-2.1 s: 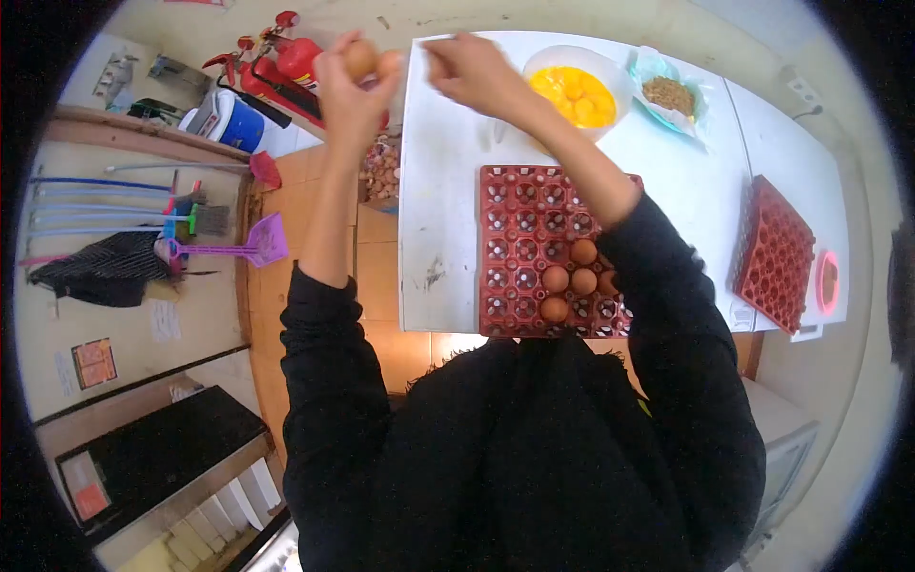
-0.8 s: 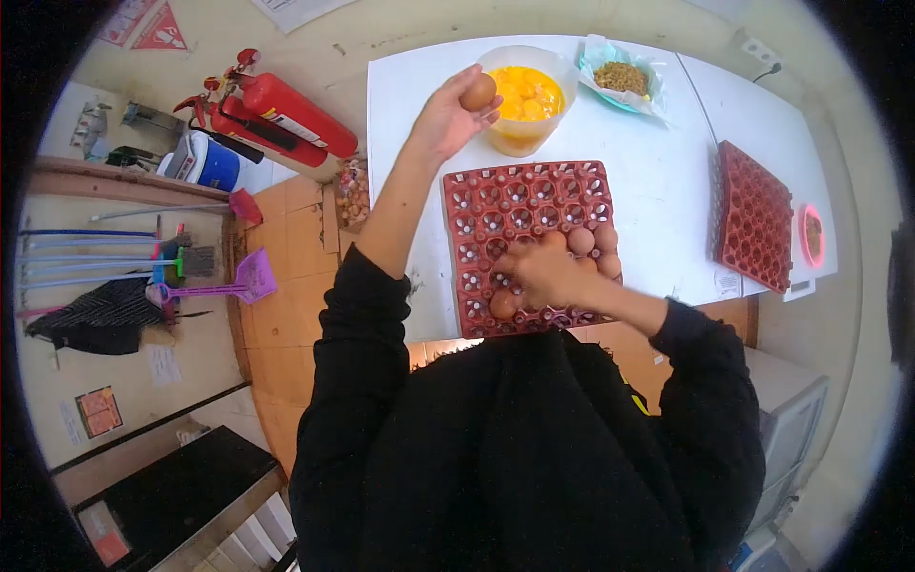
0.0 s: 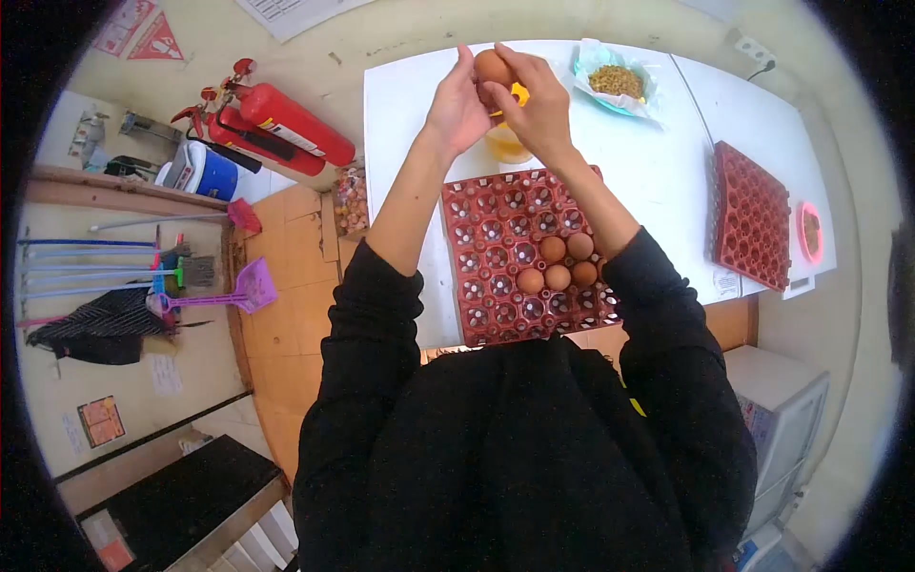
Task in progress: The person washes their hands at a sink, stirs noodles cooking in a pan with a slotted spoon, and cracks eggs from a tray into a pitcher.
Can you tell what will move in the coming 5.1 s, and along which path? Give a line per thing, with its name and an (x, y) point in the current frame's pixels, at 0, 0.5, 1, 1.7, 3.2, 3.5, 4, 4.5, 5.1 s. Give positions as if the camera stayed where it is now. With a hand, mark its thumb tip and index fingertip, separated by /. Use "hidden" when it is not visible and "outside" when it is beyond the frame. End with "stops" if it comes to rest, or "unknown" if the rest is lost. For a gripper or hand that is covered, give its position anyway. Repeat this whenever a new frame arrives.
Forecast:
brown egg: (489, 94) (494, 59) (488, 53) (491, 63) (267, 176) (283, 168) (477, 70) (489, 49) (497, 52)
brown egg: (493, 67) (537, 45) (523, 64) (518, 72) hidden hidden hidden hidden hidden
brown egg: (530, 280) (530, 280) (530, 280) (530, 280) (530, 280) (527, 278) (518, 38) (523, 65) (519, 67)
left hand: (456, 53)/(498, 61) (490, 40)/(496, 36) (515, 68)/(491, 33) (520, 77)/(500, 48) (288, 169)/(271, 159) (293, 159)/(284, 154) (430, 39)/(487, 48) (516, 63)/(494, 29) (525, 76)/(505, 33)
right hand: (500, 78)/(516, 45) (543, 48)/(545, 37) (526, 66)/(520, 66) (516, 68)/(513, 74) (362, 142)/(357, 114) (528, 299)/(515, 279) (505, 62)/(529, 41) (524, 60)/(518, 61) (518, 70)/(514, 62)

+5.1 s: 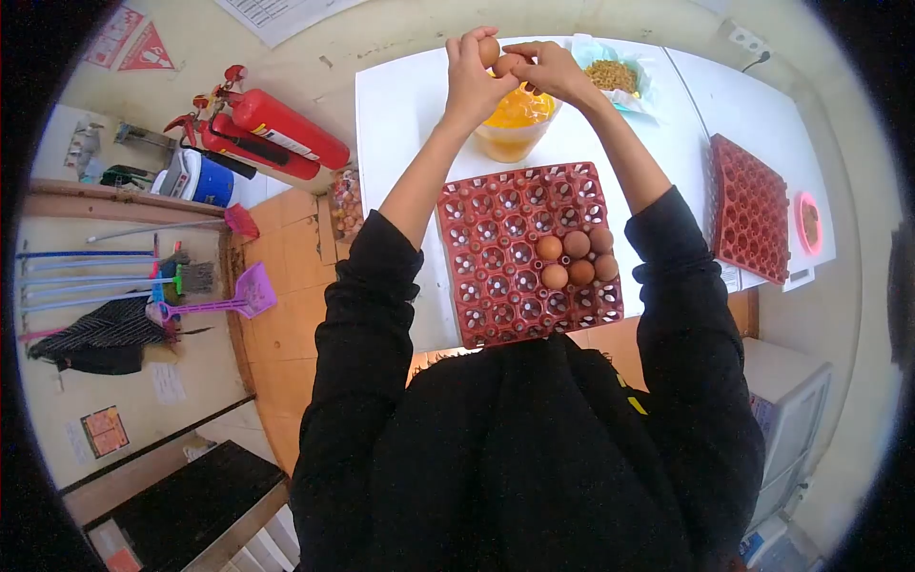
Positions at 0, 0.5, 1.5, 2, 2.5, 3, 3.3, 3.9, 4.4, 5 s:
brown egg: (486, 51) (455, 56) (314, 125) (471, 73) (481, 54) (484, 56) (482, 52) (270, 126) (265, 159) (476, 65)
brown egg: (509, 66) (475, 65) hidden hidden hidden hidden hidden hidden hidden hidden
brown egg: (555, 276) (555, 276) (555, 273) (562, 39) (519, 65) (509, 70) (510, 64) (301, 129) hidden hidden
brown egg: (549, 247) (549, 247) (549, 247) (549, 247) (549, 247) (549, 247) (549, 247) (549, 247) (549, 246) (562, 27)
left hand: (515, 74)/(493, 31) (465, 78)/(459, 38) (321, 117)/(312, 106) (432, 41)/(478, 51) (506, 64)/(486, 35) (513, 73)/(491, 38) (507, 69)/(492, 36) (295, 137)/(274, 109) (277, 148)/(262, 140) (438, 33)/(481, 43)
right hand: (508, 68)/(504, 60) (502, 71)/(481, 51) (549, 276)/(545, 273) (544, 67)/(566, 45) (524, 62)/(517, 60) (514, 69)/(509, 63) (522, 69)/(511, 53) (314, 141)/(315, 106) (555, 266)/(536, 238) (538, 52)/(562, 28)

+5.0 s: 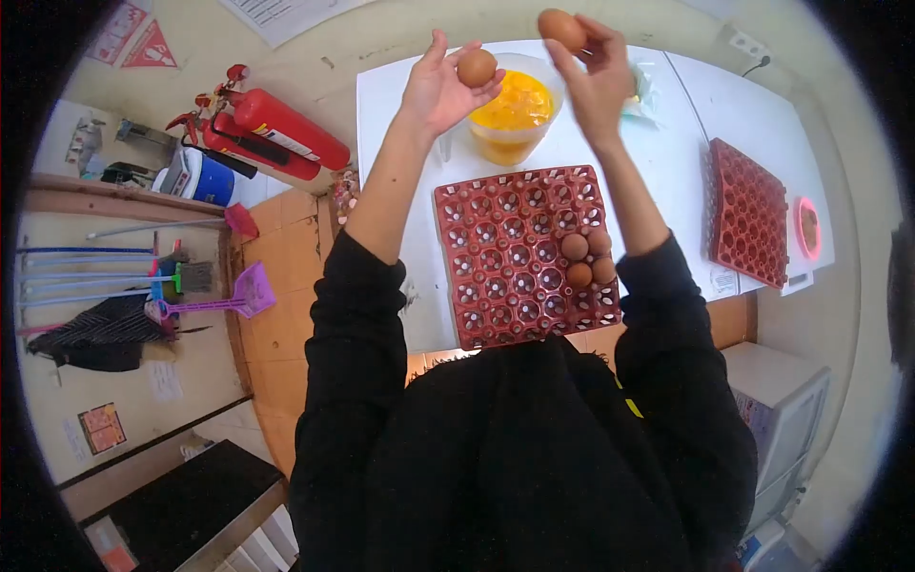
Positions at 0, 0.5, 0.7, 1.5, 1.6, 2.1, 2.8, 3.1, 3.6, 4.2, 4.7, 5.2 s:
brown egg: (476, 67) (482, 52) (480, 52) (489, 57) (485, 57) (263, 162) (383, 93) (487, 74) (480, 51) (478, 62) (471, 55) (414, 50)
brown egg: (562, 30) (518, 67) (514, 66) (505, 66) (502, 65) (302, 161) hidden hidden hidden hidden hidden hidden
brown egg: (575, 246) (575, 246) (575, 246) (575, 246) (575, 246) (573, 241) (570, 233) (500, 57) (516, 61) (514, 74) (511, 62) (450, 55)
left hand: (438, 36)/(482, 46) (505, 65)/(484, 32) (514, 70)/(487, 30) (504, 77)/(497, 37) (492, 78)/(490, 38) (283, 156)/(260, 147) (363, 72)/(386, 72) (451, 31)/(505, 49) (508, 66)/(489, 31) (509, 74)/(489, 47) (502, 69)/(483, 42) (441, 71)/(435, 36)
right hand: (537, 55)/(561, 31) (532, 57)/(515, 58) (522, 61)/(511, 58) (526, 73)/(507, 49) (522, 72)/(504, 46) (319, 132)/(324, 105) (570, 230)/(564, 209) (509, 66)/(527, 41) (518, 65)/(518, 58) (510, 68)/(508, 66) (522, 74)/(508, 58) (473, 66)/(459, 43)

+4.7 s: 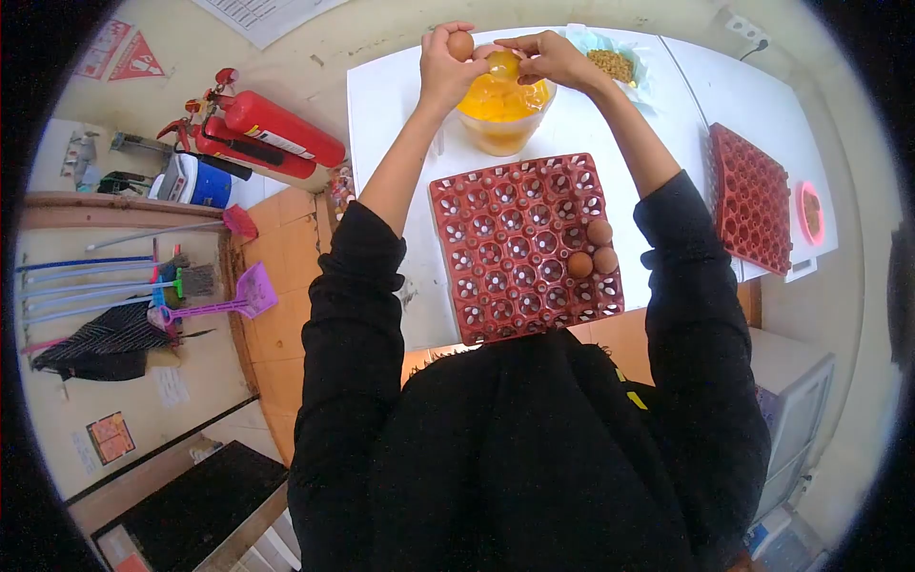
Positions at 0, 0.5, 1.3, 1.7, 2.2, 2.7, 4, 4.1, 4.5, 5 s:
brown egg: (459, 46) (397, 44) (254, 176) (397, 82) (471, 60) (472, 45) (476, 55) (476, 54) (482, 49) (460, 60)
brown egg: (500, 51) (427, 49) hidden hidden hidden hidden hidden hidden hidden hidden
brown egg: (599, 232) (599, 232) (591, 232) (589, 162) (512, 49) (510, 60) (501, 60) (501, 59) (499, 53) (290, 112)
left hand: (492, 59)/(470, 31) (427, 64)/(417, 29) (265, 161)/(253, 159) (375, 57)/(398, 56) (464, 33)/(482, 37) (511, 61)/(489, 29) (502, 66)/(482, 39) (502, 65)/(483, 38) (497, 58)/(489, 33) (285, 124)/(271, 106)
right hand: (512, 63)/(497, 47) (461, 57)/(445, 34) (589, 249)/(574, 223) (591, 160)/(594, 145) (525, 40)/(517, 34) (511, 49)/(503, 48) (505, 57)/(498, 47) (507, 61)/(498, 47) (524, 59)/(501, 39) (303, 112)/(302, 89)

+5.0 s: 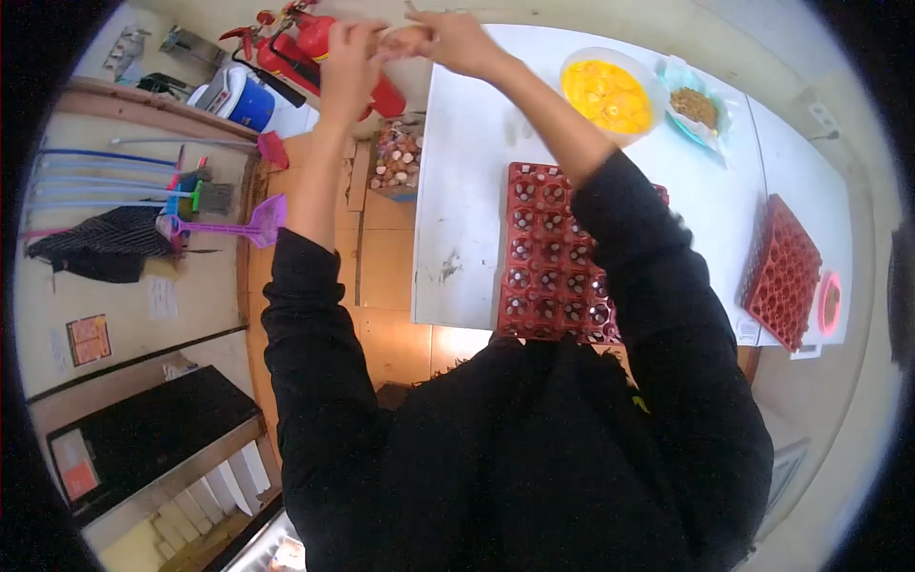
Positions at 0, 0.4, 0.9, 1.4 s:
brown egg: (601, 59) (582, 60) (559, 63) (605, 66)
brown egg: (629, 288) (629, 288) (672, 188) (649, 77)
left hand: (391, 53)/(384, 28) (321, 131)/(306, 123) (553, 37)/(566, 42) (618, 41)/(615, 51)
right hand: (418, 47)/(421, 23) (615, 264)/(606, 244) (675, 190)/(683, 166) (668, 76)/(652, 71)

